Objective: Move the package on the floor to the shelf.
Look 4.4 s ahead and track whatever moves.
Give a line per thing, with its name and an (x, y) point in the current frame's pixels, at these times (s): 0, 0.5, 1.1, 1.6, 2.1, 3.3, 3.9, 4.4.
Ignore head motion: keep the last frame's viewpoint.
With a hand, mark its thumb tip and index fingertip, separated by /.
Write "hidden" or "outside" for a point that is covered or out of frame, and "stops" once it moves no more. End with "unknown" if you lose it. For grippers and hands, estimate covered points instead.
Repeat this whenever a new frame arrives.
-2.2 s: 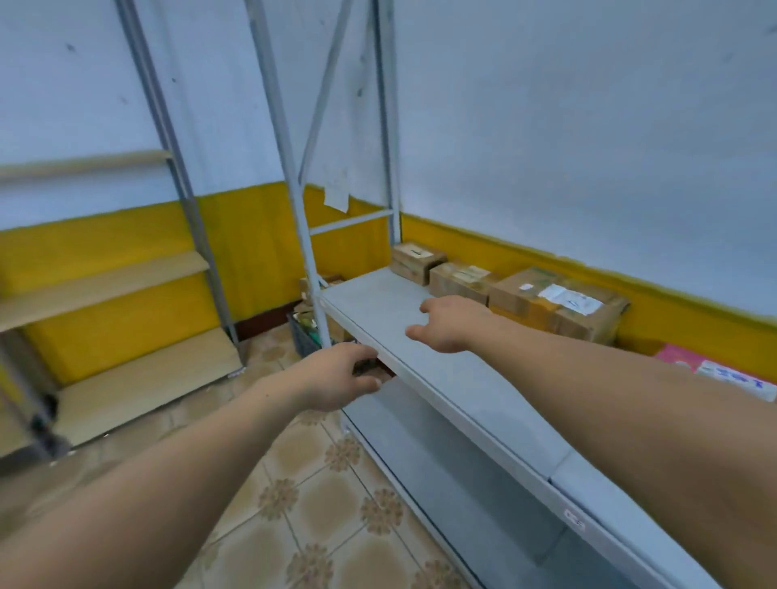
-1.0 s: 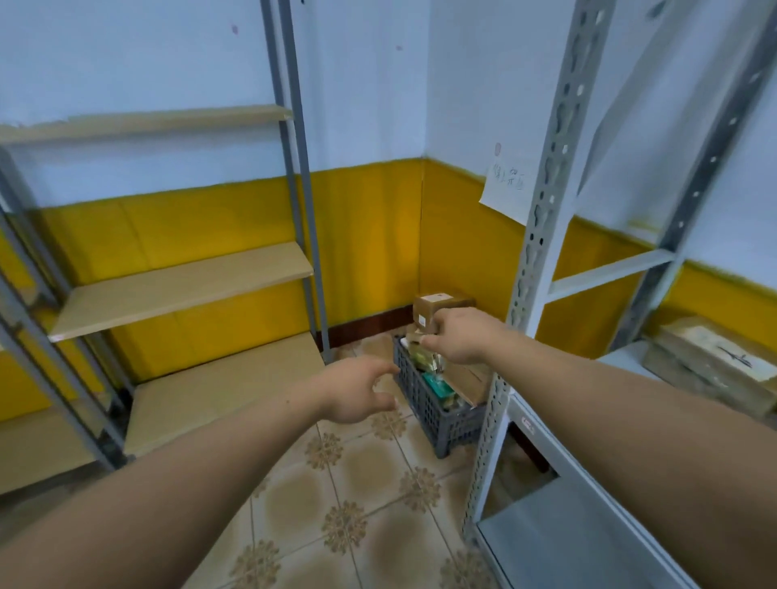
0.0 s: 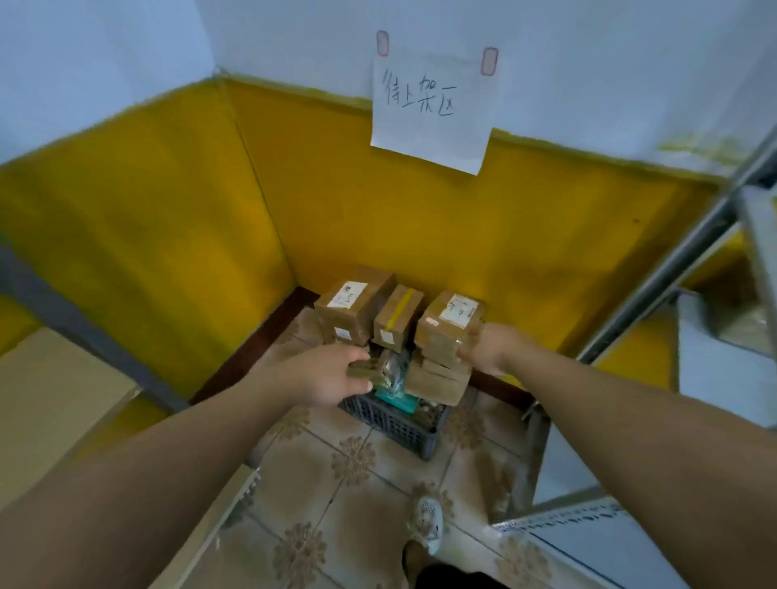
taped cardboard parcel marked 1-4 with a small red-edged sticker: (449, 325) (449, 325) (450, 320) (453, 315) (456, 325) (398, 202) (399, 146) (427, 184)
small cardboard parcel with a yellow tape stripe: (398, 316) (398, 316) (398, 316) (398, 316) (395, 313) (333, 188) (317, 127) (317, 168)
left hand: (372, 382)/(367, 350) (375, 329)/(371, 326) (430, 319)/(427, 315) (430, 312)/(435, 312) (408, 329)/(403, 301) (282, 179)/(279, 159) (281, 120)/(242, 62) (245, 129)/(302, 189)
right hand: (450, 346)/(469, 337) (450, 316)/(459, 318) (459, 316)/(476, 328) (459, 319)/(475, 313) (463, 325)/(471, 320) (411, 205)/(425, 194) (417, 148)/(466, 118) (454, 193)/(467, 169)

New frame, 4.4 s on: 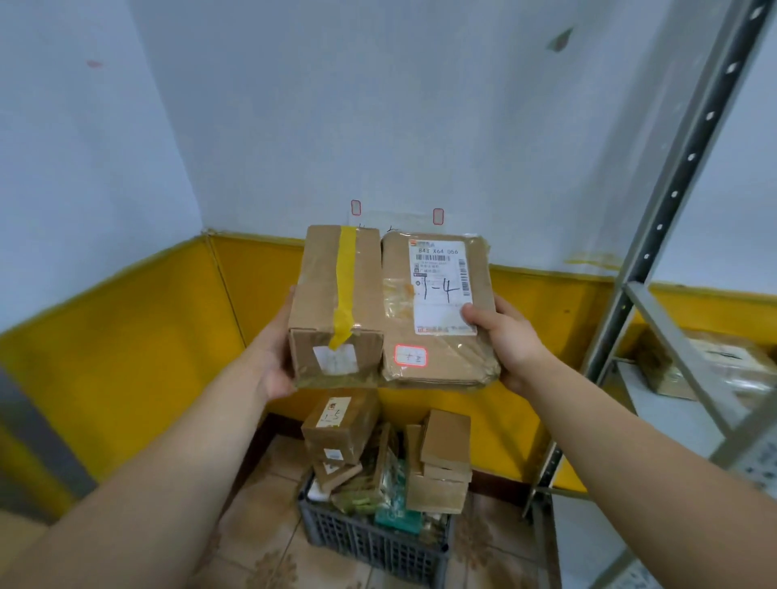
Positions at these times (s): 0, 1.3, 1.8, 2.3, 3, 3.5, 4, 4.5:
taped cardboard parcel marked 1-4 with a small red-edged sticker: (437, 308) (380, 350) (483, 423) hidden outside outside outside outside
small cardboard parcel with a yellow tape stripe: (338, 304) (296, 323) (361, 357) outside outside outside outside (776, 478)
left hand: (304, 286)/(345, 323) (248, 345)/(235, 294) (297, 395)/(297, 321) outside outside outside outside outside
right hand: (460, 313)/(461, 295) (413, 361)/(428, 332) (518, 430)/(543, 403) unknown

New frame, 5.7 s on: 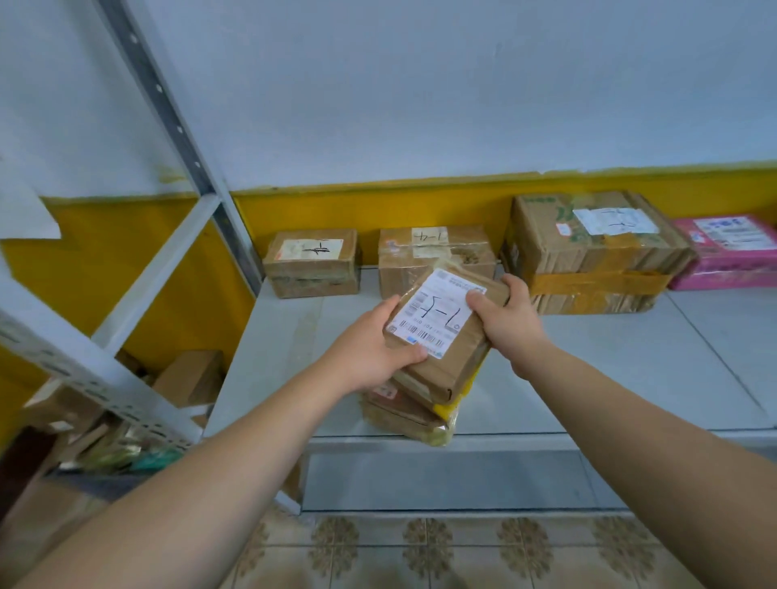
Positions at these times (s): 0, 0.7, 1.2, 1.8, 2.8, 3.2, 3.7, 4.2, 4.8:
taped cardboard parcel marked 1-4 with a small red-edged sticker: (409, 398) (409, 398) (428, 383) (429, 374) (347, 353) (323, 348) (301, 338) (299, 351) (288, 346)
small cardboard parcel with a yellow tape stripe: (443, 328) (467, 325) (471, 319) (514, 313) (514, 355) (477, 352) (466, 349) (464, 353) (491, 380)
left hand: (426, 350)/(398, 292) (430, 330)/(415, 302) (422, 400)/(399, 352) (419, 401)/(398, 352) (334, 374)/(341, 335) (334, 370)/(332, 331) (301, 358)/(305, 328) (310, 378)/(304, 343) (381, 368)/(376, 338)
right hand: (472, 289)/(505, 272) (469, 343)/(481, 290) (466, 339)/(488, 284) (500, 330)/(525, 267) (477, 353)/(507, 315) (439, 355)/(470, 322) (424, 363)/(456, 312) (424, 371)/(451, 312) (465, 406)/(475, 346)

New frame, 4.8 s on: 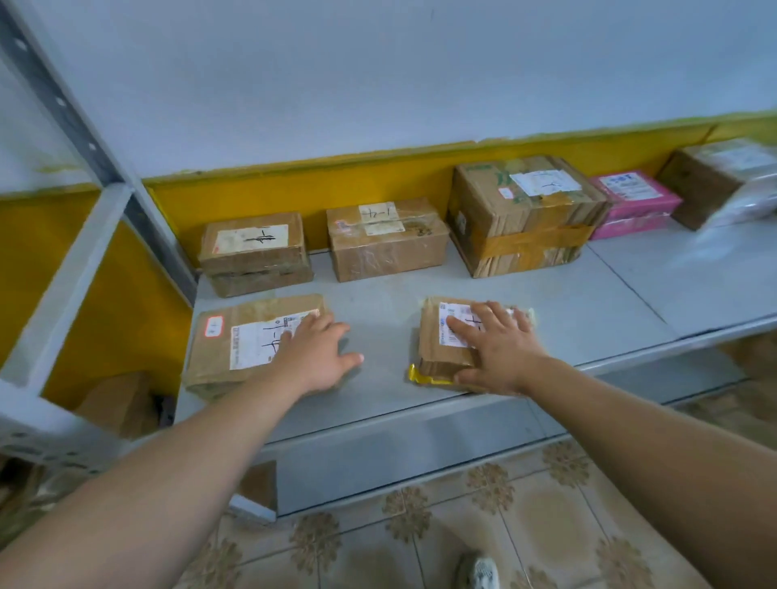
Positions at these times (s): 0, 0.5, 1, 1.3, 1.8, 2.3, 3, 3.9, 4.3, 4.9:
small cardboard parcel with a yellow tape stripe: (470, 341) (499, 320) (516, 325) (535, 317) (612, 311) outside outside (769, 267) outside (747, 255)
left hand: (362, 350)/(347, 321) (451, 325)/(425, 296) (475, 324)/(463, 306) (491, 342)/(482, 306) (555, 325)/(550, 292) outside/(772, 285) outside (668, 307)/(628, 301) (653, 316)/(615, 299) (657, 315)/(615, 296)
right hand: (451, 370)/(448, 312) (526, 330)/(519, 314) (546, 324)/(558, 329) (559, 311)/(578, 297) (657, 312)/(680, 300) outside outside outside/(770, 260) outside/(763, 248) (724, 270)/(696, 237)

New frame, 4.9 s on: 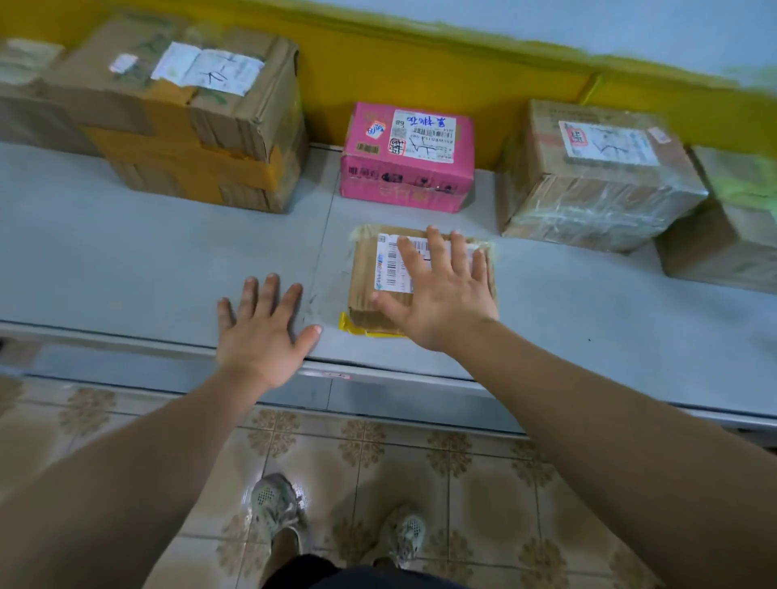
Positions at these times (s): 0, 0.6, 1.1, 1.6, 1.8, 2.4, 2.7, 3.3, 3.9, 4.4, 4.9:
small cardboard parcel with a yellow tape stripe: (418, 281) (402, 285) (387, 283) (369, 250) (369, 250) hidden hidden hidden hidden hidden hidden
left hand: (315, 320)/(294, 278) (312, 323)/(294, 278) (298, 329)/(287, 294) outside outside outside outside outside outside outside outside
right hand: (374, 291)/(404, 233) (348, 307)/(379, 242) (334, 276)/(374, 233) outside/(79, 190) outside outside outside outside outside outside outside

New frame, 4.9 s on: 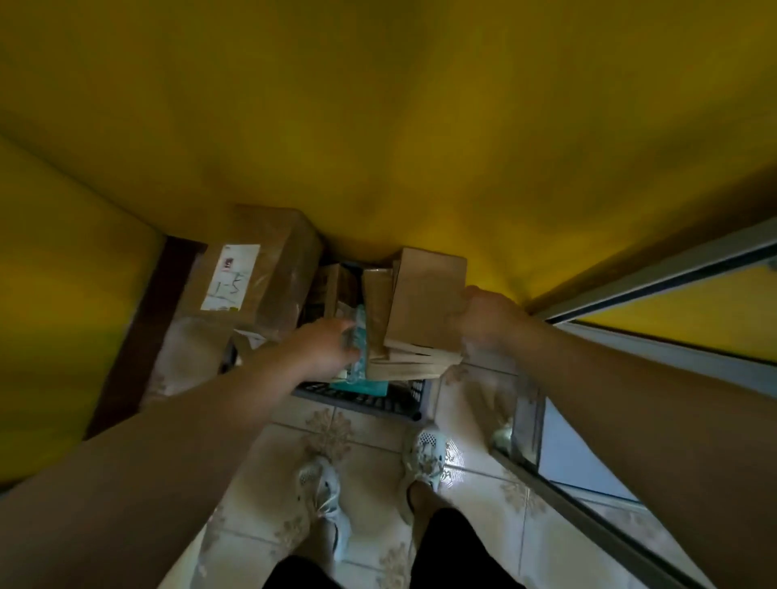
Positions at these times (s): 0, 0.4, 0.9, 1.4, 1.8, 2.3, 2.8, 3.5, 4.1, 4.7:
flat plain brown cardboard box: (427, 300) (422, 299) (360, 295) (349, 294) (313, 268) (62, 157) outside hidden hidden hidden
flat plain brown cardboard box: (424, 356) (424, 356) (424, 307) (419, 299) (422, 266) (122, 205) hidden hidden hidden hidden
left hand: (364, 346)/(353, 315) (396, 309)/(381, 301) (333, 305)/(327, 289) (319, 306)/(317, 290) (261, 287)/(267, 259) outside unknown
right hand: (459, 313)/(464, 319) (453, 308)/(455, 308) (431, 305)/(455, 292) (433, 297)/(437, 301) (451, 264)/(467, 239) (318, 125)/(409, 68) unknown

